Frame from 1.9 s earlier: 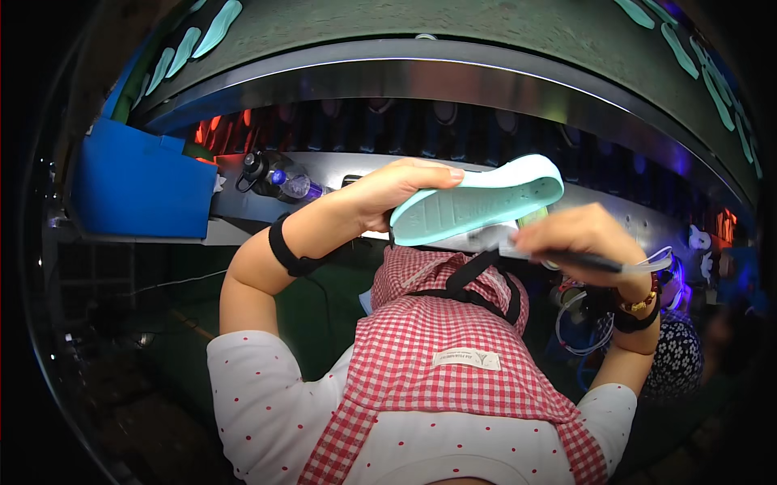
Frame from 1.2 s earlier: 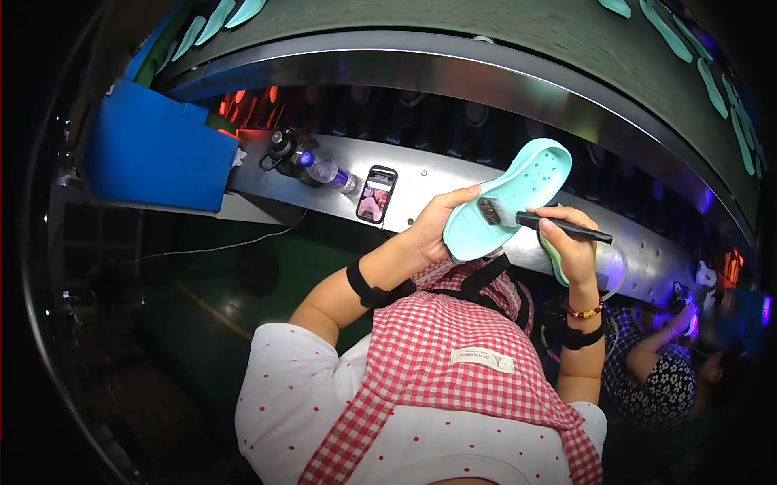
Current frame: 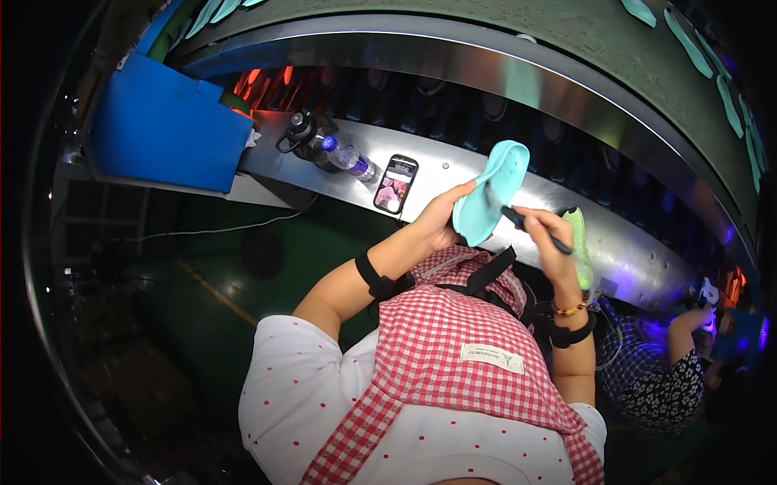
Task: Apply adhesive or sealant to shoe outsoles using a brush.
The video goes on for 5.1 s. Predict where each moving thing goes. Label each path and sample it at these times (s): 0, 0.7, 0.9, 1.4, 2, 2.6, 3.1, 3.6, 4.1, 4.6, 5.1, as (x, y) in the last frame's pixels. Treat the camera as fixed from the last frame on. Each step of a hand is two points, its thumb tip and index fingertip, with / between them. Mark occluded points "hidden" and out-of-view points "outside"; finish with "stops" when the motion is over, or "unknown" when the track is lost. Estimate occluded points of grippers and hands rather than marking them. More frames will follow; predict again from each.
black-handled glue brush: (532, 227) (600, 234) (593, 223) (597, 229) (585, 226) (593, 226) (575, 221) (586, 219) (594, 197) (552, 170) (560, 213)
turquoise shoe outsole: (490, 193) outside outside outside stops
turquoise shoe outsole: hidden hidden hidden hidden hidden hidden hidden (434, 2) (463, 130) (506, 206) (496, 176)
left hand: (472, 181)/(491, 185) (323, 31)/(384, 19) (277, 12)/outside (343, 102)/(368, 94) (421, 225)/(415, 198) (445, 57)/(442, 72) (382, 6)/(365, 19) (436, 6)/(408, 8) (436, 164)/(470, 153) (468, 160)/(524, 172) (455, 133)/(511, 142)
right hand: (529, 220)/(519, 210) (630, 240)/(614, 231) (623, 228)/(606, 218) (625, 235)/(609, 224) (613, 229)/(595, 217) (619, 229)/(602, 219) (573, 228)/(578, 209) (584, 223)/(585, 209) (597, 198)/(596, 187) (546, 170)/(544, 161) (547, 220)/(544, 204)

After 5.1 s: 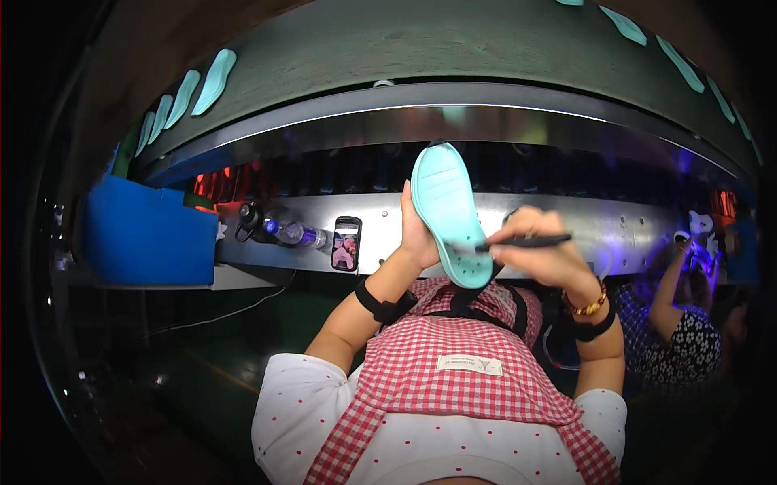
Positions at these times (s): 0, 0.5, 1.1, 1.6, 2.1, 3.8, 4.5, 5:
black-handled glue brush: (510, 244) (511, 256) (514, 247) (509, 243) (544, 275) (521, 255) (507, 241) (511, 264)
turquoise shoe outsole: (450, 215) (438, 199) (401, 169) (477, 159) (490, 229) (423, 188) (451, 145) (457, 136)
left hand: (406, 182)/(460, 179) (386, 170)/(458, 161) (327, 165)/(415, 135) (407, 167)/(452, 157) (470, 211)/(486, 216) (352, 172)/(436, 142) (401, 165)/(435, 135) (395, 155)/(448, 134)
right hand: (498, 252)/(493, 239) (499, 258)/(490, 238) (510, 259)/(504, 240) (503, 254)/(498, 235) (533, 291)/(522, 281) (503, 284)/(500, 267) (501, 255)/(493, 238) (502, 277)/(496, 264)

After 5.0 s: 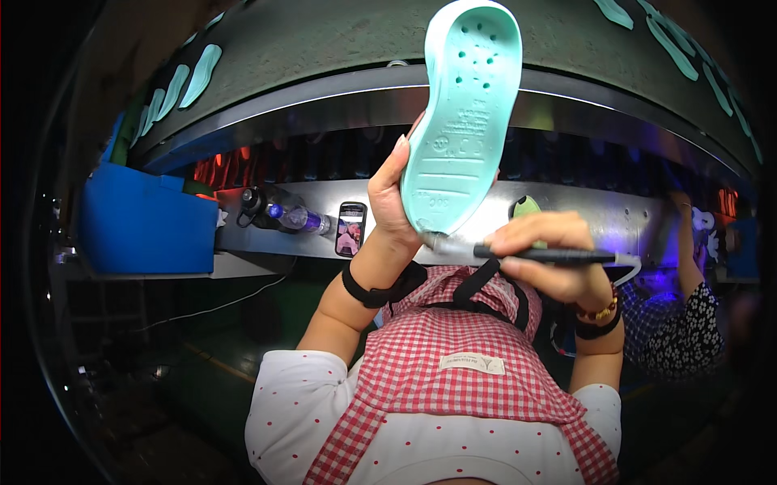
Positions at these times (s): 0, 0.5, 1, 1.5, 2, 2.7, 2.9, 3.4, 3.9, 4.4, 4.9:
black-handled glue brush: (520, 253) (538, 252) (540, 235) (553, 259) (583, 223) (558, 227) (550, 214) (579, 215) (588, 223) (582, 212) (589, 228)
turquoise shoe outsole: (464, 119) (508, 206) (482, 197) (460, 214) (231, 80) stops
left hand: (399, 138)/(454, 118) (483, 180)/(505, 183) (455, 182)/(484, 180) (418, 204)/(457, 197) (326, 78)/(344, 63) (515, 463)/(501, 436) outside (666, 164)/(673, 143) (509, 9)/outside (462, 17)/(444, 3) (356, 75)/(343, 62)
right hand: (510, 267)/(505, 253) (534, 268)/(521, 258) (530, 251)/(519, 233) (561, 258)/(555, 236) (593, 229)/(588, 214) (560, 228)/(558, 218) (553, 215)/(551, 205) (579, 214)/(577, 205) (591, 224)/(588, 215) (582, 214)/(579, 204) (587, 232)/(590, 216)

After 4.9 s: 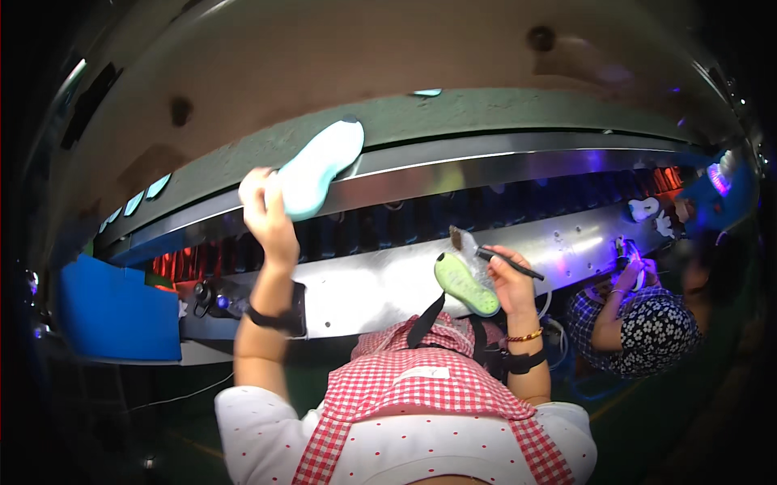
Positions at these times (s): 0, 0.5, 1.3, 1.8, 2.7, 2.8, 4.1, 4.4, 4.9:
black-handled glue brush: (495, 256) (474, 249) (433, 286) (427, 279) (426, 270) (425, 280) (458, 308) (420, 268) (425, 318)
turquoise shoe outsole: (316, 167) (369, 253) (373, 262) (372, 252) (358, 207) (361, 208) (365, 262) (378, 259) (357, 254)
left hand: (281, 188)/(270, 178) (339, 251)/(389, 239) (323, 244)/(374, 230) (315, 229)/(383, 214) (317, 234)/(369, 205) (322, 237)/(370, 209) (315, 239)/(370, 229) (326, 227)/(396, 220) (294, 235)/(370, 203)
right hand: (495, 260)/(494, 246) (478, 248)/(473, 236) (426, 299)/(418, 288) (418, 289)/(410, 279) (424, 277)/(417, 264) (426, 284)/(417, 271) (458, 318)/(451, 302) (414, 274)/(409, 262) (416, 321)/(405, 307)

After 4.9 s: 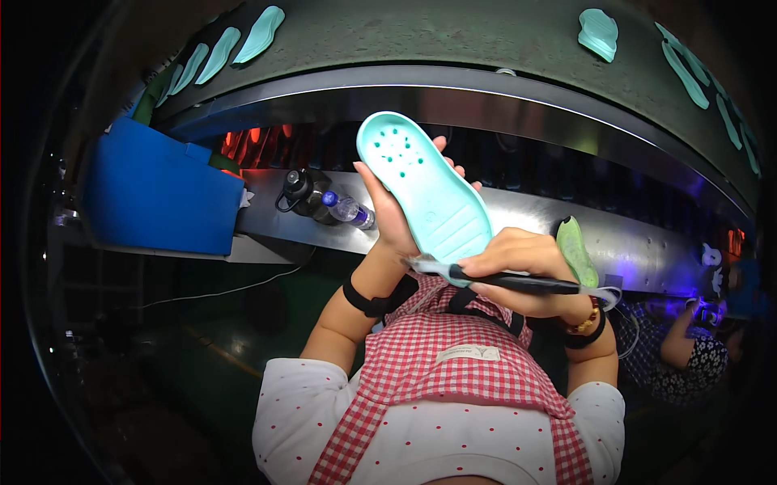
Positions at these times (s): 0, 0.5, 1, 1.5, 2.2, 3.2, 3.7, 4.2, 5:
black-handled glue brush: (495, 278) (506, 257) (500, 255) (514, 236) (533, 270) (556, 208) (571, 223) (577, 278) (586, 252)
turquoise shoe outsole: (425, 194) (406, 170) (434, 151) (451, 127) (489, 219) (486, 214) (285, 39) (225, 94) (225, 94)
turquoise shoe outsole: (597, 34) (597, 34) (597, 34) (597, 34) (597, 34) (597, 34) (597, 34) (505, 60) (412, 242)
left hand: (355, 165)/(446, 140) (333, 156)/(413, 121) (384, 172)/(443, 151) (386, 150)/(439, 130) (476, 187)/(494, 204) (460, 199)/(488, 206) (250, 70)/(288, 41) (517, 78)/(510, 48) (404, 232)/(451, 207)
right hand: (485, 280)/(476, 262) (501, 272)/(493, 250) (497, 261)/(487, 242) (509, 248)/(501, 231) (526, 276)/(513, 268) (548, 204)/(549, 188) (580, 234)/(574, 213) (576, 289)/(580, 265) (596, 266)/(591, 238)

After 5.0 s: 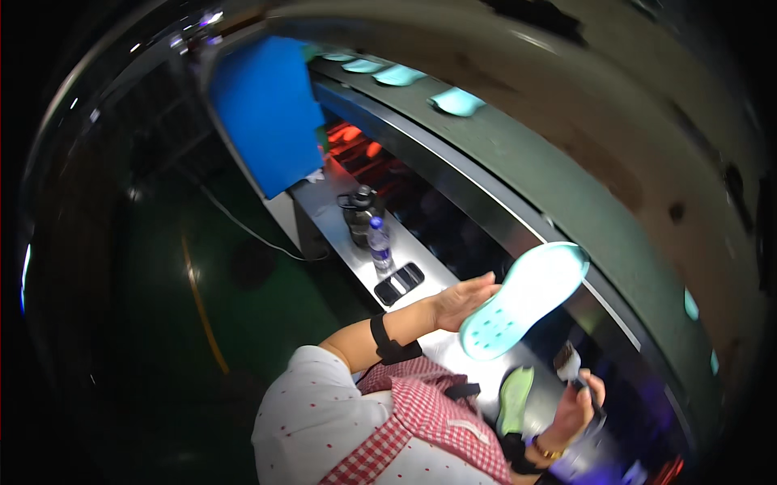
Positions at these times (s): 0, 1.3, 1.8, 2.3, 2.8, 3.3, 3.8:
black-handled glue brush: (582, 386) (566, 326) (555, 344) (552, 342) (554, 336) (563, 356) (549, 366)
turquoise shoe outsole: (524, 297) (543, 300) (553, 262) (573, 255) (583, 276) (559, 311) (573, 293)
left hand: (500, 289)/(528, 298) (503, 253)/(542, 280) (487, 223)/(538, 248) (487, 206)/(545, 228) (523, 252)/(542, 265) (537, 292)/(535, 308) (533, 255)/(534, 282)
right hand: (582, 398)/(590, 379) (557, 323)/(559, 311) (539, 344)/(545, 328) (544, 350)/(549, 334) (545, 337)/(547, 323) (550, 366)/(550, 353) (538, 373)/(543, 360)

